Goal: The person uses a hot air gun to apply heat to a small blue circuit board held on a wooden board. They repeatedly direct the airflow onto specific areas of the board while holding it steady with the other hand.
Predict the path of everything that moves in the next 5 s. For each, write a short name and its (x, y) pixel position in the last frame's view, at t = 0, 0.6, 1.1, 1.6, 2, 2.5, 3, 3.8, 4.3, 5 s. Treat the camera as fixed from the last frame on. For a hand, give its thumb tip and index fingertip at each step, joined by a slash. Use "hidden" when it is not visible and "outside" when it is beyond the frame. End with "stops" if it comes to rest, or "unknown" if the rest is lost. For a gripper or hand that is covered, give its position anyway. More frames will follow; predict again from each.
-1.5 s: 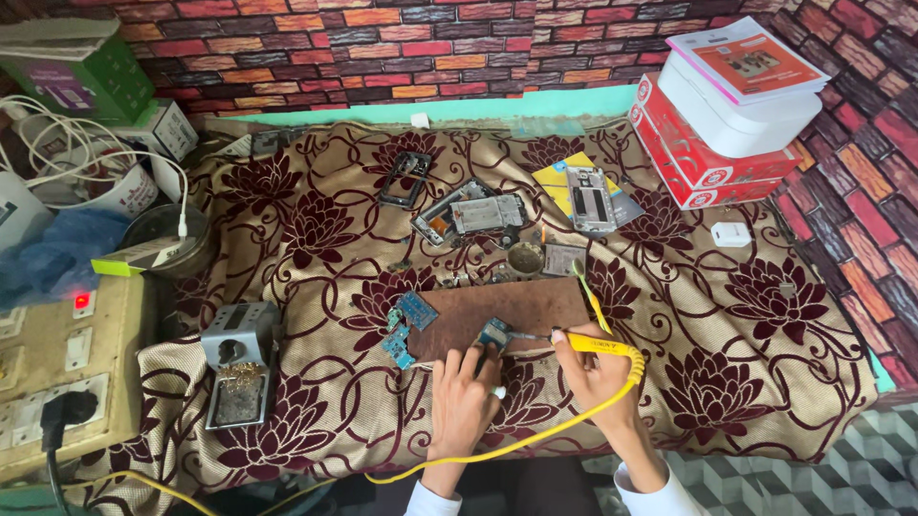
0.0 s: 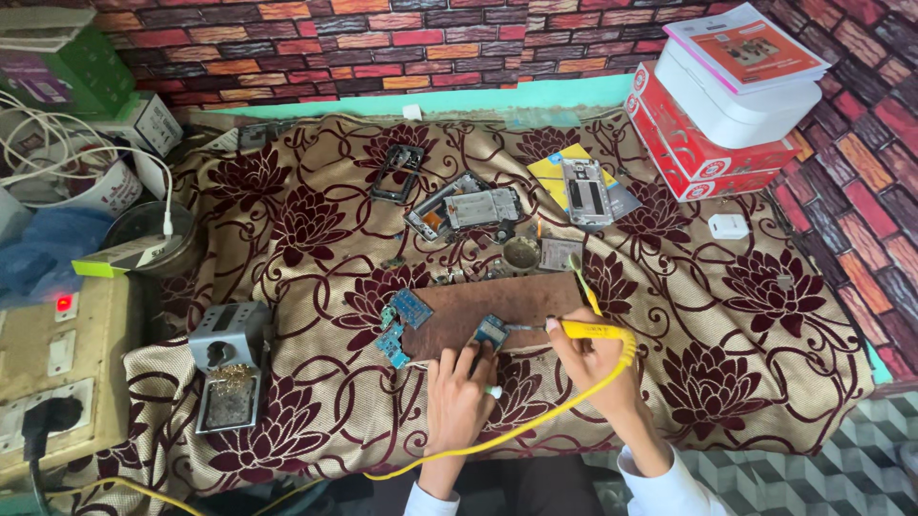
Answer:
yellow soldering iron: (577, 330) (557, 306) (571, 308) (551, 317) (558, 326) (548, 304) (567, 314) (561, 306) (573, 291) (576, 320)
right hand: (553, 328)/(563, 341) (533, 312)/(546, 317) (546, 311)/(561, 322) (531, 320)/(539, 321) (537, 326)/(549, 332) (529, 309)/(541, 314) (543, 317)/(562, 330) (542, 318)/(545, 306) (548, 286)/(568, 310) (555, 319)/(563, 317)

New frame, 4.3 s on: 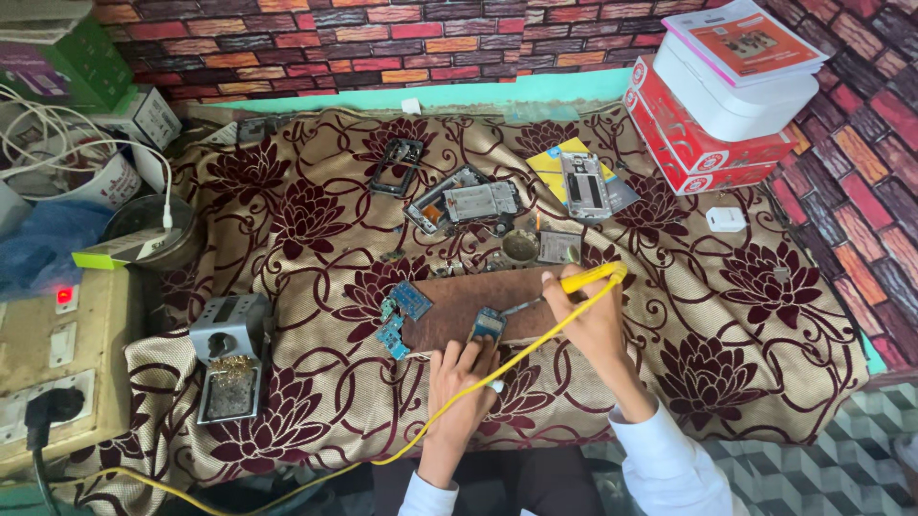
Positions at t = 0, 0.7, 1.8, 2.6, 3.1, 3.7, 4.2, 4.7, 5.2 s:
yellow soldering iron: (571, 284) (574, 312) (554, 311) (563, 313) (569, 319) (569, 319) stops
right hand: (546, 279)/(566, 302) (553, 311)/(561, 309) (531, 309)/(556, 322) (540, 310)/(562, 322) (544, 315)/(565, 327) (543, 314)/(565, 329) (554, 311)/(571, 325) stops

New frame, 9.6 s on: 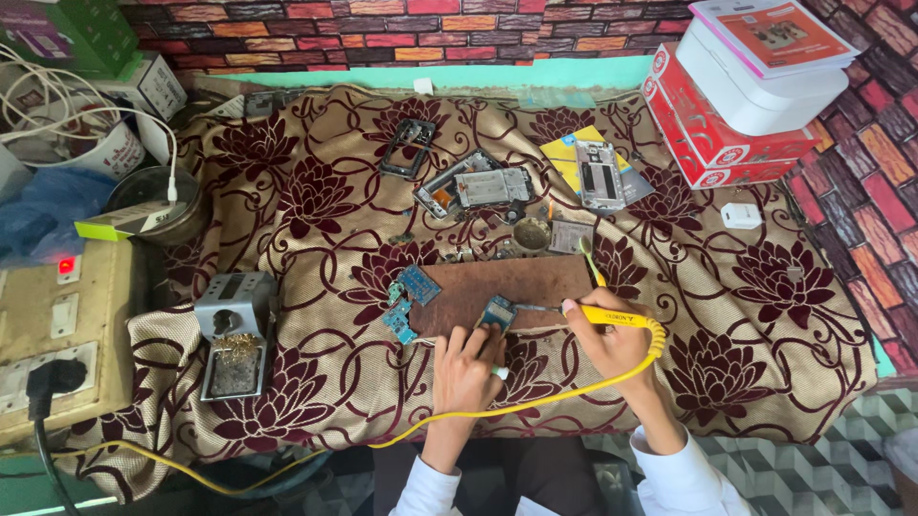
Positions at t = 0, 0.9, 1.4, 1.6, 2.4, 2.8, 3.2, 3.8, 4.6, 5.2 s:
yellow soldering iron: (594, 314) (601, 316) (596, 317) (593, 319) (591, 319) (592, 316) (587, 317) (595, 317) (574, 310) (570, 301)
right hand: (569, 304)/(580, 318) (576, 303)/(588, 316) (570, 306)/(583, 320) (567, 307)/(582, 320) (565, 307)/(576, 319) (567, 305)/(578, 317) (562, 307)/(575, 321) (570, 306)/(581, 318) (551, 309)/(564, 314) (549, 303)/(565, 311)

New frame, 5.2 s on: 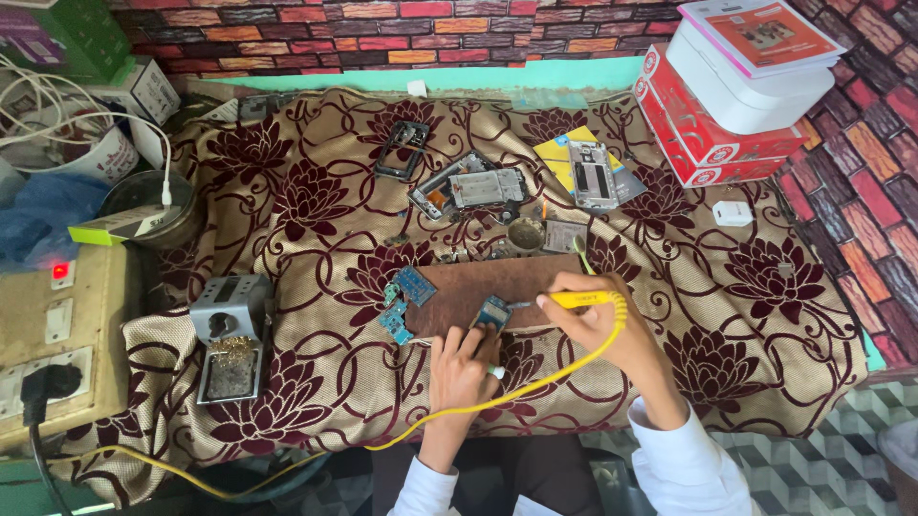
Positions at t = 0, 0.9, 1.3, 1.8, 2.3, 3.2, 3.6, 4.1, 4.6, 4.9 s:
yellow soldering iron: (565, 300) (561, 304) (560, 309) (581, 306) (588, 310) (589, 288) (591, 293) (587, 293) (587, 297) (594, 298)
thin screwdriver with white-green end: (496, 371) (495, 371) (497, 373) (496, 371) (487, 359) (480, 348) (478, 334) (481, 328) stops
left hand: (491, 363)/(491, 324) (494, 358)/(490, 324) (492, 359)/(490, 325) (484, 371)/(488, 323) (474, 360)/(483, 316) (479, 345)/(479, 314) (479, 330)/(480, 307) (482, 326)/(489, 303) stops
right hand: (544, 303)/(561, 310) (537, 314)/(543, 298) (545, 319)/(552, 295) (576, 311)/(581, 294) (596, 305)/(592, 303) (596, 282)/(587, 283) (599, 286)/(591, 286) (595, 284)/(586, 286) (597, 285)/(588, 288) (605, 288)/(596, 289)

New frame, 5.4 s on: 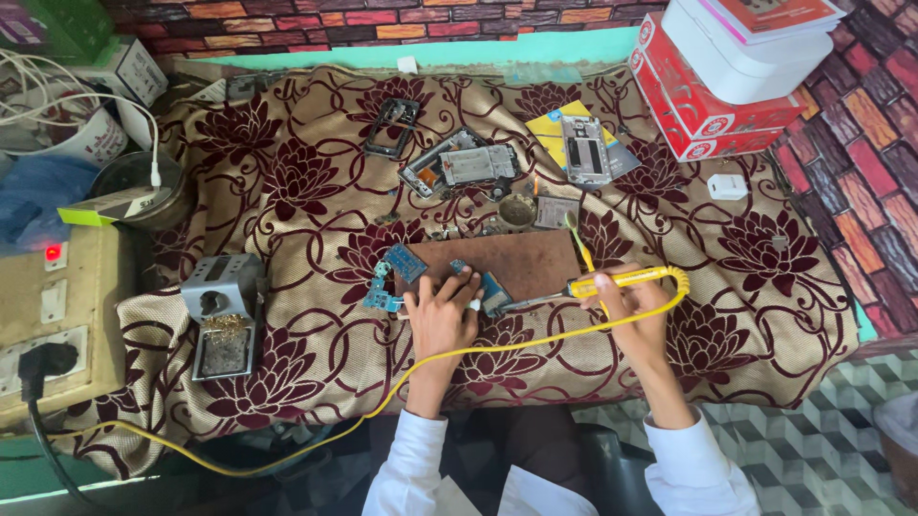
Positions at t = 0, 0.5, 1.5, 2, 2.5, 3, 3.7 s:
yellow soldering iron: (591, 287) (592, 293) (564, 314) (571, 313) (575, 316) stops
right hand: (600, 279)/(597, 280) (600, 287)/(597, 284) (552, 317)/(557, 307) (558, 313)/(563, 306) (569, 315)/(572, 315) (569, 314)/(570, 310) (571, 318)/(573, 317)

